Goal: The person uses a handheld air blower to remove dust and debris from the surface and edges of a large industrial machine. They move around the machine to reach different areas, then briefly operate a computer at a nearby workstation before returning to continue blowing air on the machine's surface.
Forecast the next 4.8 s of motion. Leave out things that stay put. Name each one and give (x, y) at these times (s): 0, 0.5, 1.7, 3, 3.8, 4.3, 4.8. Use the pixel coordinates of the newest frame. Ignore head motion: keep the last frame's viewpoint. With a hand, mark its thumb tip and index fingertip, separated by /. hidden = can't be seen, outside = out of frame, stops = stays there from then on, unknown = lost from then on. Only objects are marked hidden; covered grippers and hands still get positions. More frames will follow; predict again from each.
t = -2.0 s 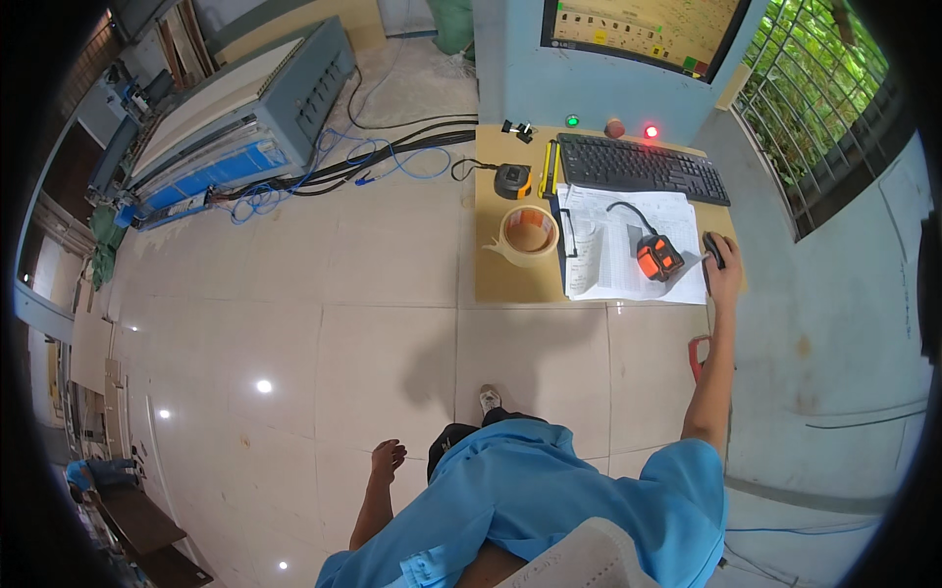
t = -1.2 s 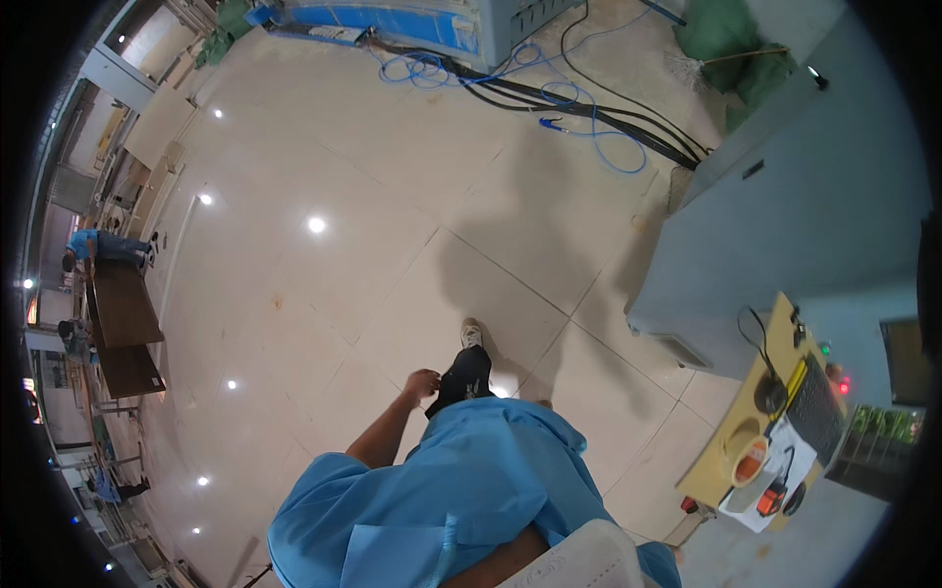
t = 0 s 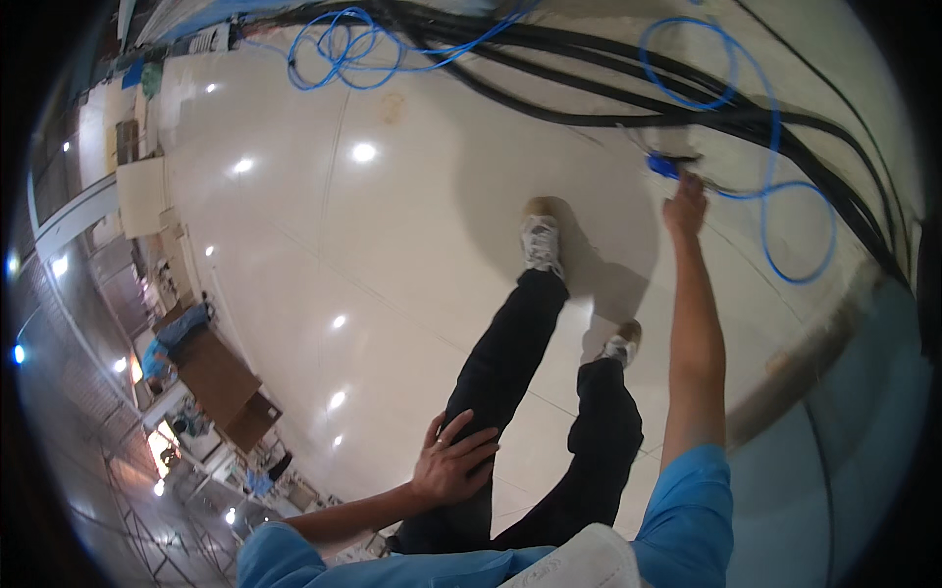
blue air blow gun with hose: (670, 168) (596, 251) hidden hidden hidden hidden hidden
left hand: (490, 466)/(498, 450) (479, 407)/(483, 398) (412, 2)/outside unknown
right hand: (671, 200)/(685, 176) (630, 293)/(640, 285) unknown

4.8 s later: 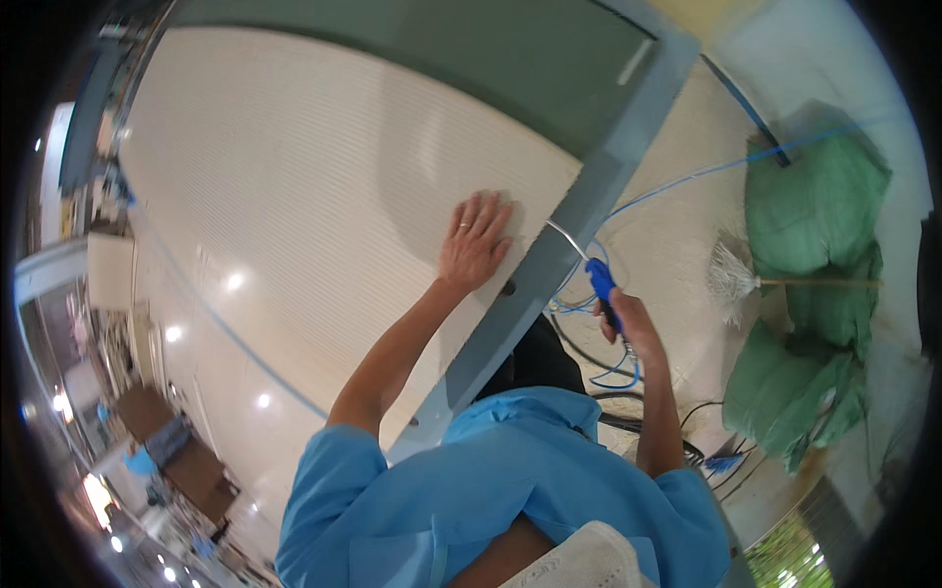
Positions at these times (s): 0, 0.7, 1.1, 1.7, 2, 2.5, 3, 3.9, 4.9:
blue air blow gun with hose: (603, 287) (527, 282) (461, 209) (593, 251) (565, 274) (554, 342) (567, 348) (358, 410) (368, 241)
left hand: (506, 238)/(502, 201) (346, 302)/(324, 288) (349, 302)/(327, 287) (365, 300)/(344, 281) (448, 334)/(442, 309) (455, 347)/(451, 324) (451, 365)/(446, 339) (313, 450)/(300, 442) (236, 307)/(228, 287)
right hand: (619, 286)/(603, 314) (549, 272)/(540, 304) (473, 200)/(463, 239) (604, 251)/(580, 273) (579, 278)/(568, 300) (560, 348)/(561, 366) (576, 345)/(582, 368) (357, 419)/(382, 422) (381, 243)/(349, 233)

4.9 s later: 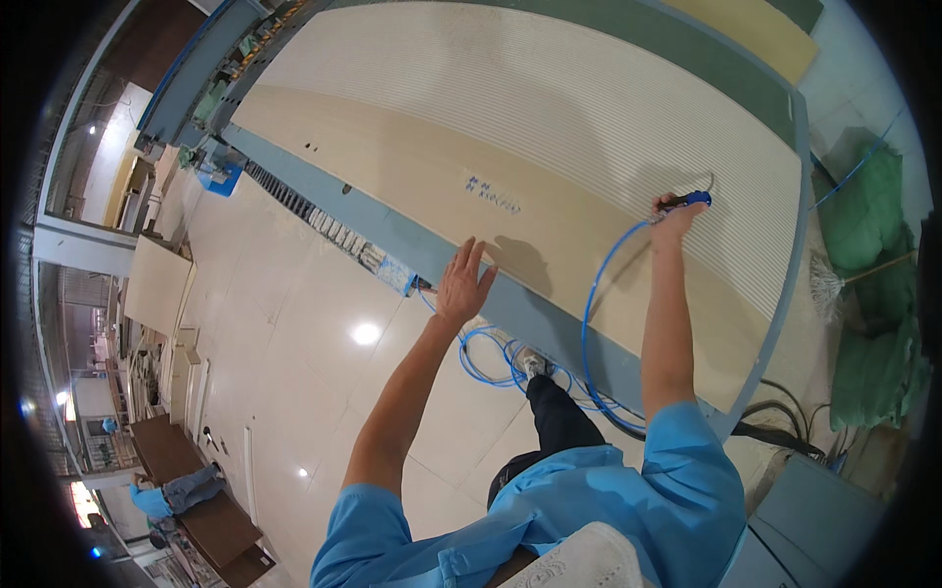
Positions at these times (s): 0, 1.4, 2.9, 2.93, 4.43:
blue air blow gun with hose: (689, 200) (640, 158) (704, 198) (706, 194) (449, 249)
left hand: (495, 270)/(483, 243) (614, 63)/(602, 44) (709, 122)/(704, 102) (717, 136)/(714, 116) (377, 173)/(374, 150)
right hand: (702, 201)/(666, 194) (644, 160)/(622, 177) (708, 202)/(684, 208) (709, 201)/(684, 206) (469, 233)/(465, 265)

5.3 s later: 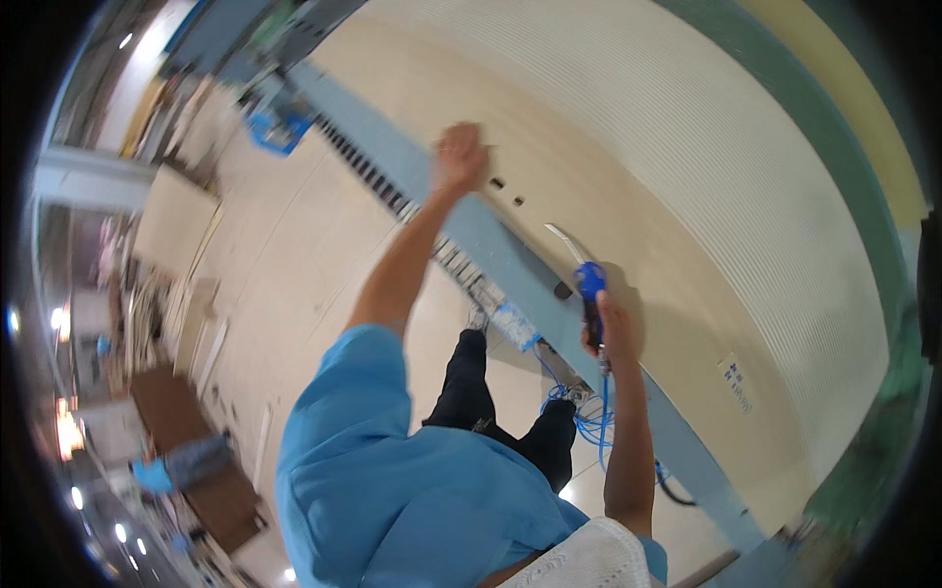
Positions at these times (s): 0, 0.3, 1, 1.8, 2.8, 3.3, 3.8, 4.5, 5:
blue air blow gun with hose: (590, 290) (661, 265) (739, 230) (802, 242) (790, 211) (770, 221) (689, 135) (697, 100) (697, 99)
left hand: (483, 150)/(475, 127) (451, 103)/(435, 86) (653, 108)/(641, 79) (721, 80)/(721, 65) (633, 40)/(621, 22) (700, 113)/(701, 93) (611, 42)/(605, 26) (659, 25)/(645, 6) outside
right hand: (604, 292)/(588, 320) (670, 275)/(636, 286) (744, 229)/(723, 246) (807, 248)/(787, 255) (799, 217)/(785, 236) (779, 222)/(762, 244) (701, 135)/(689, 159) (698, 100)/(684, 117) (698, 101)/(684, 118)

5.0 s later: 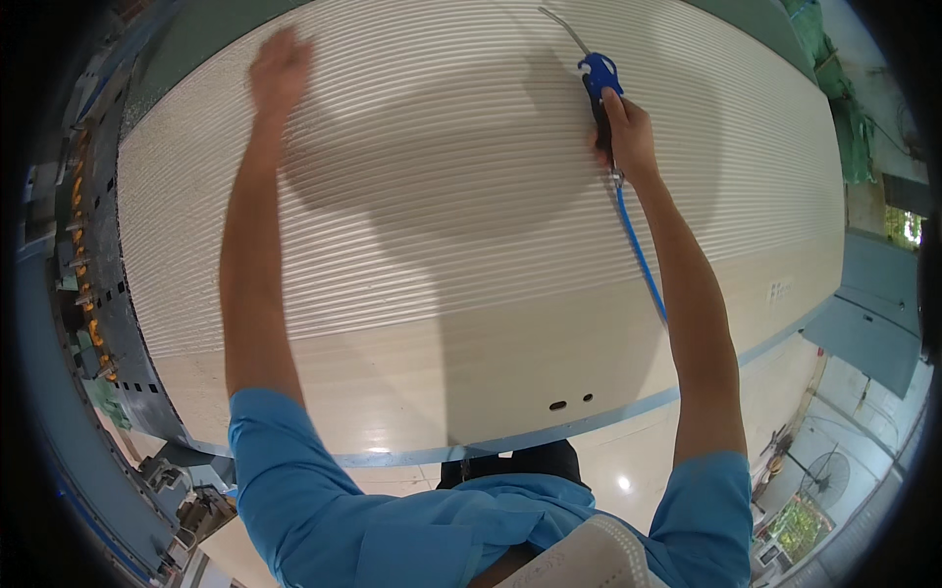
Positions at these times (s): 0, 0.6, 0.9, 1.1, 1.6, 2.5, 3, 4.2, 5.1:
blue air blow gun with hose: (601, 84) (495, 133) (468, 194) (491, 186) (477, 267) (487, 266) (335, 128) (324, 58) (318, 90)
left hand: (311, 43)/(290, 27) (351, 189)/(317, 159) (363, 215)/(328, 183) (375, 212)/(340, 181) (286, 249)/(260, 223) (307, 227)/(292, 186) (205, 200)/(188, 181) (197, 74)/(189, 65) (159, 193)/(148, 186)
right hand: (609, 91)/(600, 120) (513, 163)/(528, 126) (477, 218)/(479, 173) (494, 211)/(498, 169) (490, 262)/(490, 287) (503, 260)/(473, 276) (343, 120)/(344, 151) (326, 50)/(334, 88) (317, 79)/(331, 114)

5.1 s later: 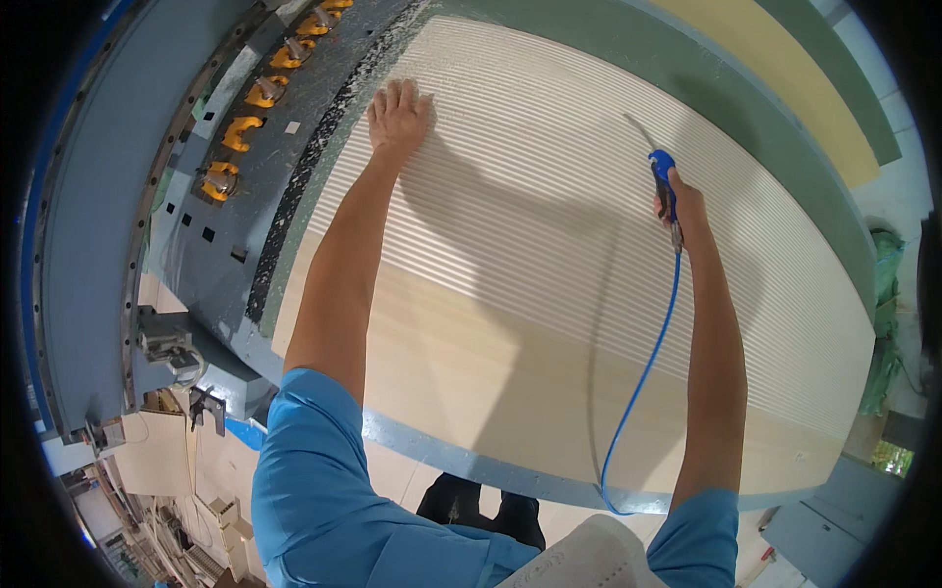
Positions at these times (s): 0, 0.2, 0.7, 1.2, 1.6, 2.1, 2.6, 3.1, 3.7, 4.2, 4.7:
blue air blow gun with hose: (662, 175) (632, 211) (636, 204) (505, 99) (478, 62) (525, 110) (352, 309) (349, 132) (370, 46) (326, 35) (548, 151)
left hand: (435, 98)/(417, 80) (511, 146)/(503, 115) (444, 90)/(423, 72) (418, 87)/(395, 75) (420, 90)/(409, 74) (421, 87)/(409, 71) (441, 230)/(417, 197) (433, 246)/(411, 219) (434, 247)/(410, 219) (433, 247)/(410, 218) (431, 243)/(404, 211)
right hand: (669, 168)/(657, 195) (646, 203)/(641, 237) (644, 196)/(635, 226) (515, 89)/(515, 115) (481, 53)/(484, 78) (527, 106)/(531, 135) (376, 322)/(363, 286) (366, 143)/(362, 121) (378, 63)/(377, 38) (349, 44)/(341, 19) (551, 153)/(575, 149)

